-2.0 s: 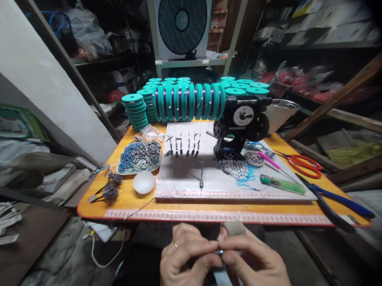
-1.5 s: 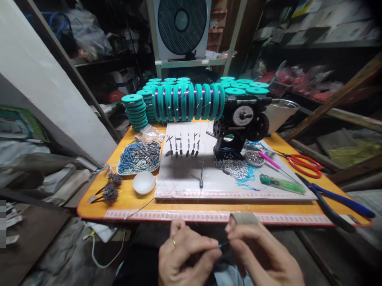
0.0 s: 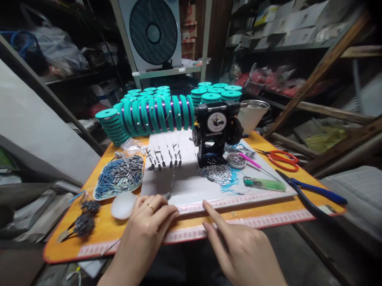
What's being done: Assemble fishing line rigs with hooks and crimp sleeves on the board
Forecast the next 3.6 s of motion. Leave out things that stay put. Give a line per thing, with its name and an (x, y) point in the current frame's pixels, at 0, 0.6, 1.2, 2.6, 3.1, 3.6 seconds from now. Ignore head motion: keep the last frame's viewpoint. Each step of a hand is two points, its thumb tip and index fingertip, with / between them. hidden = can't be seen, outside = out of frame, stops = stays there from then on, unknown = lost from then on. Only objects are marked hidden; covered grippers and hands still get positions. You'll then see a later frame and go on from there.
thin fishing line rig with small blue sleeve and metal fittings: (191, 207) (201, 207) (199, 209) (195, 265) (190, 263) (186, 264)
left hand: (174, 210)/(178, 213) (177, 212)/(181, 211) (174, 214)/(179, 214) (194, 264)/(188, 254) (187, 265)/(181, 256) (178, 266)/(177, 265)
right hand: (210, 225)/(205, 201) (229, 226)/(223, 202) (228, 228)/(222, 203) unknown

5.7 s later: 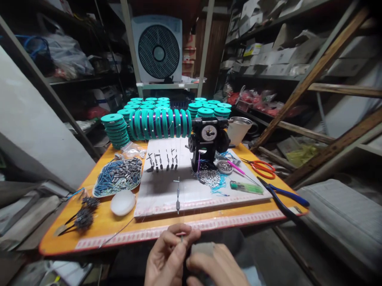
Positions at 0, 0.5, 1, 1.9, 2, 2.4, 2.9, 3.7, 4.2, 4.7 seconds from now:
thin fishing line rig with small blue sleeve and metal fittings: hidden (195, 235) (188, 231) (188, 233) (185, 233) (190, 237) (188, 230) (202, 241) (197, 240) (190, 233)

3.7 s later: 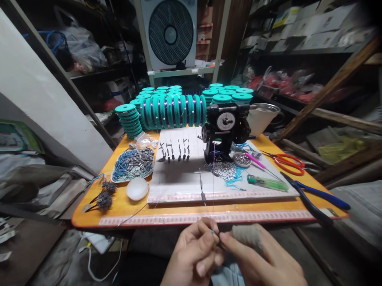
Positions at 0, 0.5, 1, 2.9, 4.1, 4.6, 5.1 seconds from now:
thin fishing line rig with small blue sleeve and metal fittings: (214, 233) (210, 233) (202, 225) (210, 226) (210, 226) (212, 220) (208, 226)
left hand: (212, 231)/(218, 234) (200, 235)/(212, 245) (195, 231)/(206, 241) (200, 225)/(212, 229) (212, 227)/(206, 235) (204, 234)/(218, 233) (208, 227)/(202, 240)
right hand: (239, 248)/(220, 237) (230, 239)/(215, 238) (209, 207)/(193, 204) (212, 230)/(205, 228) (215, 235)/(216, 240) (209, 204)/(204, 213) (209, 235)/(214, 239)

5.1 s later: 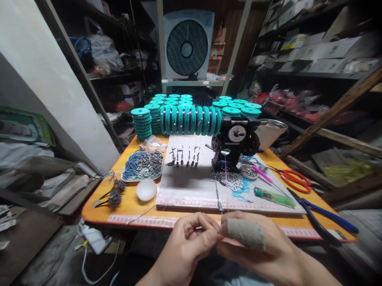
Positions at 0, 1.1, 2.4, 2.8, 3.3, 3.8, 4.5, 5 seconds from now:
left hand: (220, 232)/(213, 245) (210, 237)/(224, 241) (217, 232)/(210, 247) (213, 242)/(225, 246) (218, 234)/(213, 247) (213, 242)/(223, 248) (210, 236)/(213, 243) (212, 240)/(217, 246)
right hand: (219, 241)/(225, 245) (221, 216)/(214, 223) unknown

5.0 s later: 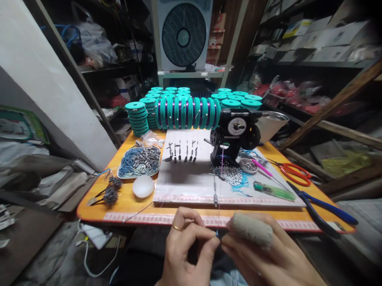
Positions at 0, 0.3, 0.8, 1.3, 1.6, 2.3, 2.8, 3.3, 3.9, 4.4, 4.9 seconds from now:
thin fishing line rig with small blue sleeve and metal fittings: (217, 234) (214, 232) (211, 226) (211, 223) (216, 221) (195, 229) (194, 225) (197, 226) (196, 225) stops
left hand: (210, 237)/(215, 243) (207, 239)/(218, 241) (200, 229)/(210, 234) (210, 219)/(209, 213) (203, 216)/(208, 223) (202, 215)/(200, 213) (196, 217)/(192, 214) (199, 224)/(198, 225) (198, 226)/(199, 228) (196, 228)/(195, 212) (173, 225)/(176, 229)
right hand: (235, 245)/(222, 245) (219, 229)/(212, 213) (223, 221)/(208, 208) (225, 225)/(214, 231) (225, 234)/(218, 221) (205, 229)/(201, 228) (205, 227)/(199, 226) (206, 227)/(202, 225) (207, 227)/(201, 225) (202, 229)/(193, 220) (205, 232)/(197, 224)

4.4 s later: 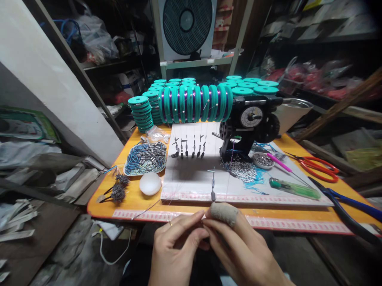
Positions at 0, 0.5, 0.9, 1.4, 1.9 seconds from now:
thin fishing line rig with small blue sleeve and metal fittings: (203, 225) (205, 226) (203, 229) (209, 233) (215, 245)
left hand: (207, 230)/(206, 213) (182, 227)/(186, 231) (197, 240)/(213, 241) (214, 244)/(227, 250) (201, 241)/(204, 241)
right hand: (214, 232)/(204, 222) (217, 233)/(209, 225) (218, 239)/(210, 229) (224, 247)/(215, 235) unknown

